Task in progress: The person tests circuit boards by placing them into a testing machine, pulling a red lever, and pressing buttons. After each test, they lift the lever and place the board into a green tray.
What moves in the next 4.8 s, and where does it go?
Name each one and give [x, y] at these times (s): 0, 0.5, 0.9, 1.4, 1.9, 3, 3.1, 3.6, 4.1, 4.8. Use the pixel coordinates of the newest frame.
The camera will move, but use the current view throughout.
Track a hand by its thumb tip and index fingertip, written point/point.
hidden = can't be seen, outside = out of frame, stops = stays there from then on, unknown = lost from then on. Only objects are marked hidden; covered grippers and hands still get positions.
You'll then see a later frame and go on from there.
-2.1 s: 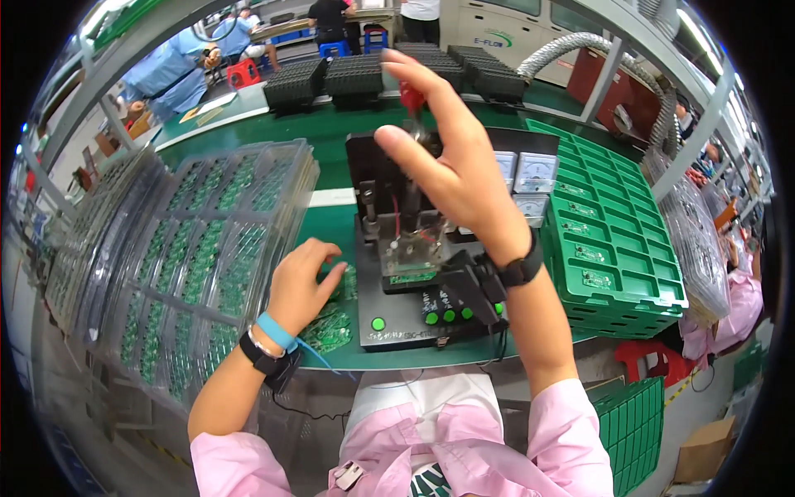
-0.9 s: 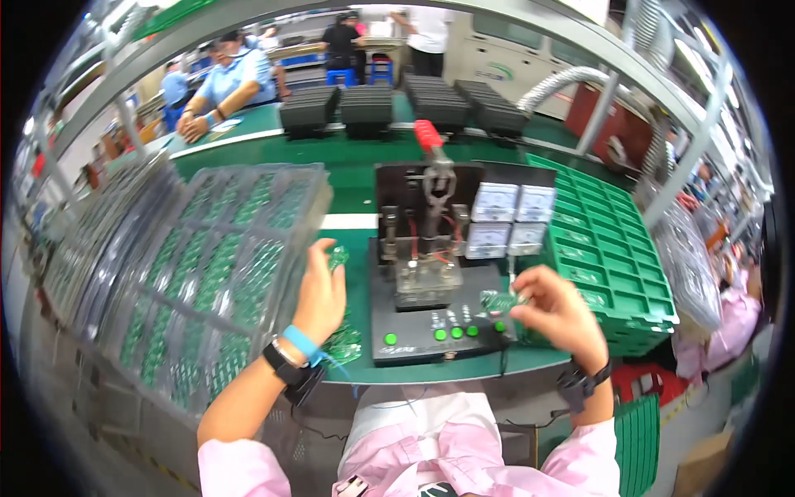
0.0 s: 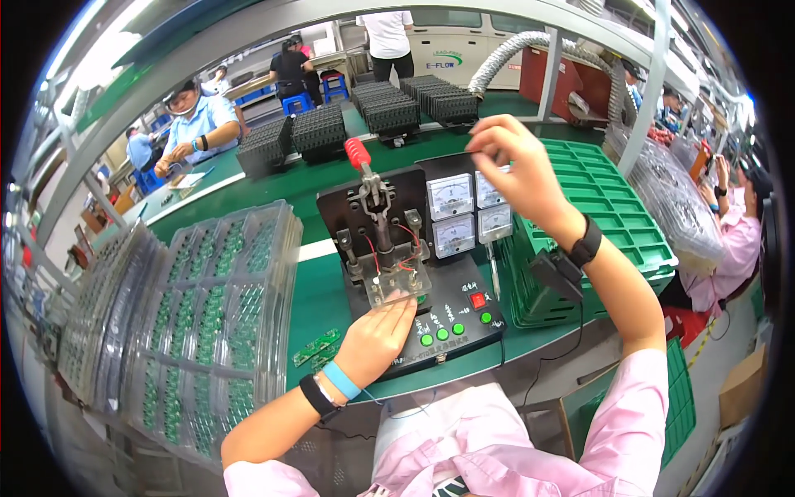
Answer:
red clamp lever: [358, 153] [359, 145] [359, 129] [358, 157] stops
small green circuit board: [415, 299] [415, 300] [414, 300] [405, 305] [405, 305] [396, 310] [406, 308] [542, 202] [540, 171] hidden
small green circuit board: hidden hidden hidden hidden hidden [322, 349] [322, 349] [312, 348] [378, 305] [399, 309]
left hand: [399, 327]/[410, 302] [426, 352]/[417, 303] [433, 360]/[422, 319] [388, 339]/[383, 292] [389, 353]/[392, 283] [311, 361]/[305, 345] [313, 362]/[308, 343] [307, 357]/[300, 342] [363, 327]/[370, 308] [396, 336]/[401, 310]
right hand: [479, 158]/[477, 149] [358, 156]/[374, 141] [366, 168]/[371, 124] [456, 355]/[453, 330] [452, 365]/[446, 338] [412, 307]/[416, 297] [414, 306]/[419, 295] [553, 209]/[556, 201] [539, 159]/[539, 153] [508, 171]/[511, 165]

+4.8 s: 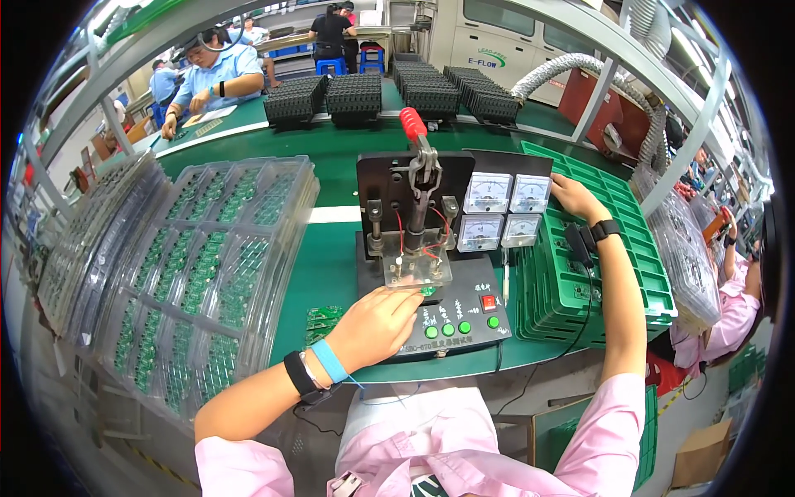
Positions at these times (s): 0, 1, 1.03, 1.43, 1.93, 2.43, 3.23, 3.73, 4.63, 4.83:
small green circuit board: [422, 292] [415, 296] [415, 296] [415, 296] [415, 296] [415, 296] [552, 227] [573, 174] hidden hidden
small green circuit board: hidden hidden hidden hidden hidden [319, 320] [383, 303] [427, 290] [419, 293] [419, 293]
left hand: [412, 320]/[424, 293] [382, 326]/[389, 278] [383, 330]/[392, 280] [387, 339]/[397, 271] [388, 337]/[393, 269] [303, 333]/[290, 318] [358, 312]/[374, 301] [405, 316]/[420, 294] [396, 318]/[402, 277] [393, 333]/[403, 277]
right hand: [549, 181]/[551, 177] [460, 341]/[463, 307] [462, 345]/[464, 314] [453, 360]/[450, 342] [434, 319]/[425, 300] [467, 269]/[460, 258] [571, 224]/[569, 215] [572, 170]/[570, 162] [457, 342]/[464, 300] [464, 361]/[477, 343]

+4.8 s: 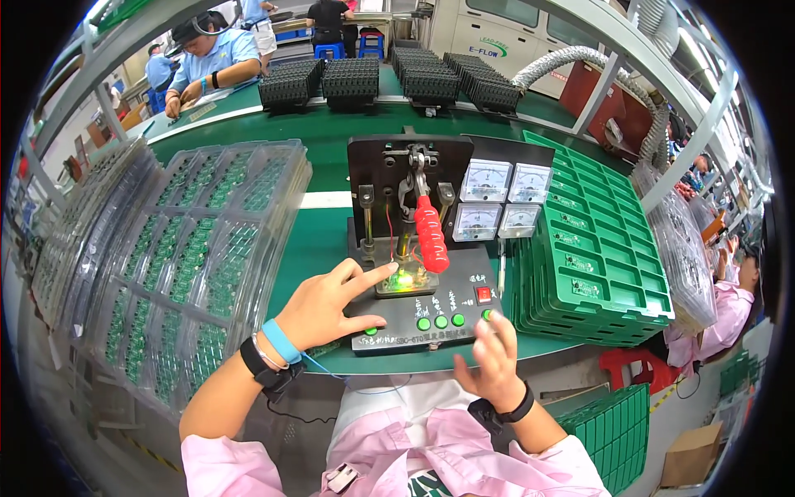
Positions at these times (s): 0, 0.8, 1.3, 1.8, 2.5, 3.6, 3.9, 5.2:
red clamp lever: [430, 236] [430, 236] [417, 98] [407, 100] stops
small green circuit board: [405, 283] [405, 283] [405, 283] [394, 288] [405, 282] [548, 271] [621, 150] hidden
small green circuit board: hidden hidden hidden [312, 310] hidden [421, 271] [420, 271] [405, 283]
left hand: [378, 325]/[388, 266] [383, 336]/[388, 266] [360, 305]/[353, 263] [303, 317]/[299, 304] [391, 317]/[409, 303] [431, 290]/[452, 268] [444, 294]/[449, 266] [422, 336]/[433, 283]
right hand: [453, 355]/[466, 338] [438, 341]/[434, 328] [400, 139]/[390, 93] [414, 292]/[420, 278] [417, 288]/[426, 266] [565, 275]/[572, 258] [636, 149]/[631, 141] [483, 356]/[479, 331]

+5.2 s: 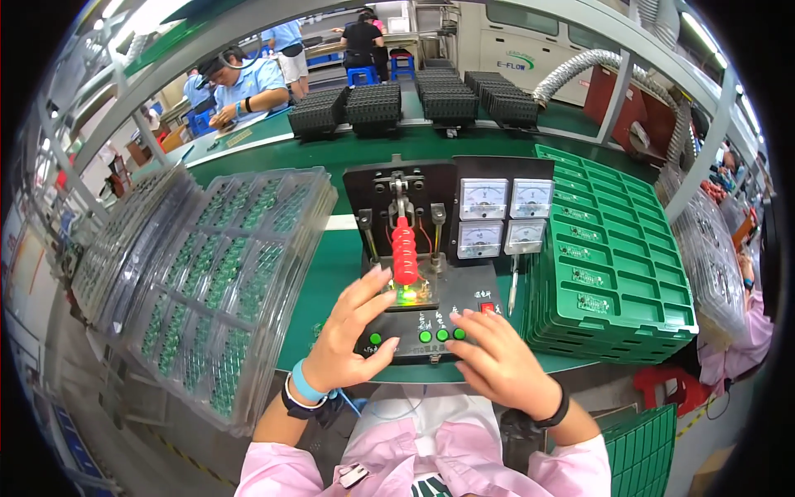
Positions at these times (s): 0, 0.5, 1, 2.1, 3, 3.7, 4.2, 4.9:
small green circuit board: [409, 296] [409, 296] [409, 296] [422, 297] [611, 154] hidden hidden hidden
small green circuit board: hidden hidden hidden [336, 306] [406, 297] stops
left hand: [398, 340]/[397, 293] [371, 343]/[368, 312] [376, 349]/[376, 294] [323, 324]/[320, 313] [438, 345]/[439, 303] [387, 311]/[388, 286] [367, 332]/[365, 300] [379, 336]/[379, 280]
right hand: [461, 364]/[452, 339] [439, 363]/[428, 343] [428, 366]/[417, 344] [422, 309]/[429, 298] [618, 154]/[616, 149] [571, 264]/[565, 242] [436, 367]/[427, 345] [383, 305]/[370, 286]

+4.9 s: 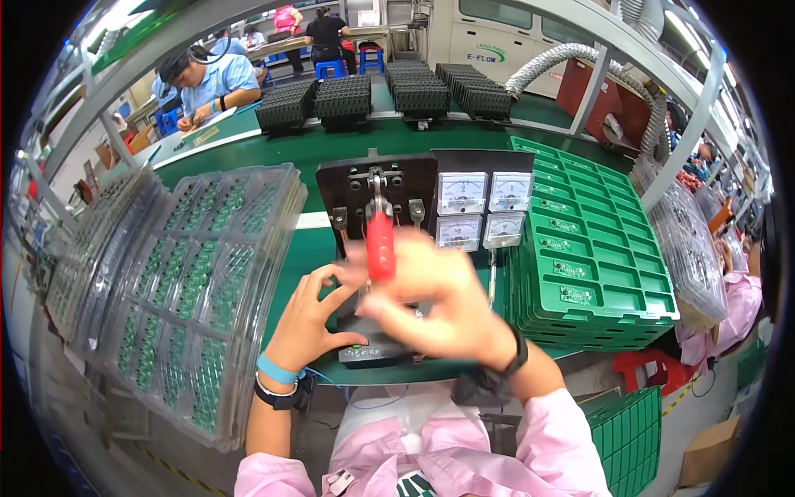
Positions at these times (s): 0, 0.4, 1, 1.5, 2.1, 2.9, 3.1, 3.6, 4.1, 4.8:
red clamp lever: [380, 246] [374, 120] [374, 120] [374, 120] [374, 120] [398, 229] [383, 244] stops
small green circuit board: [389, 295] [389, 295] [394, 294] [485, 338] [611, 184] hidden hidden hidden hidden hidden
small green circuit board: hidden [300, 339] [340, 312] [411, 287] [415, 278] [413, 285] [413, 285] [413, 285] [402, 289] [390, 294]
left hand: [364, 339]/[363, 280] [295, 336]/[286, 319] [329, 327]/[330, 307] [409, 320]/[404, 286] [442, 348]/[412, 272] [430, 325]/[425, 276] [365, 321]/[350, 283] [370, 333]/[363, 279] [374, 339]/[366, 285] [311, 341]/[308, 325]
right hand: [373, 312]/[358, 292] [438, 256]/[437, 237] [414, 293]/[424, 280] [510, 344]/[518, 332] [621, 178]/[617, 174] [534, 311]/[531, 296] [465, 359]/[458, 338] [442, 354]/[434, 331] [407, 264]/[424, 199] [413, 298]/[411, 279]

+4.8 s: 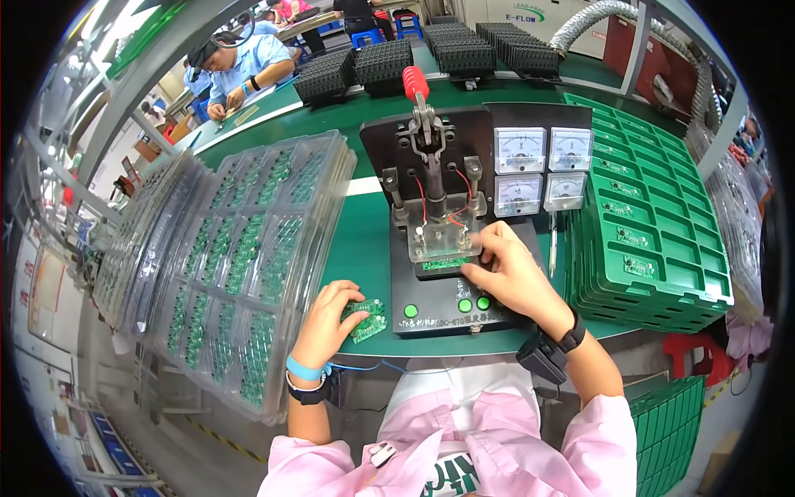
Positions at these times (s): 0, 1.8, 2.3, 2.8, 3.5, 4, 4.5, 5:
red clamp lever: [415, 83] [415, 83] [415, 83] [439, 198] [447, 217] [438, 226] [414, 93] [414, 93]
small green circuit board: [445, 263] [706, 112] [671, 137] hidden hidden hidden hidden hidden
small green circuit board: [361, 308] hidden [445, 264] stops
left hand: [364, 314]/[361, 298] [505, 314]/[483, 240] [483, 309]/[473, 241] [468, 279]/[462, 203] [410, 313]/[400, 257] [415, 316]/[408, 252] [349, 337]/[344, 319] [341, 329]/[342, 316]
right hand: [468, 267]/[466, 248] [716, 122]/[714, 113] [680, 134]/[679, 129] [649, 215]/[644, 197] [482, 340]/[474, 316] [414, 242]/[419, 202] [487, 244]/[483, 237] [445, 284]/[452, 260]

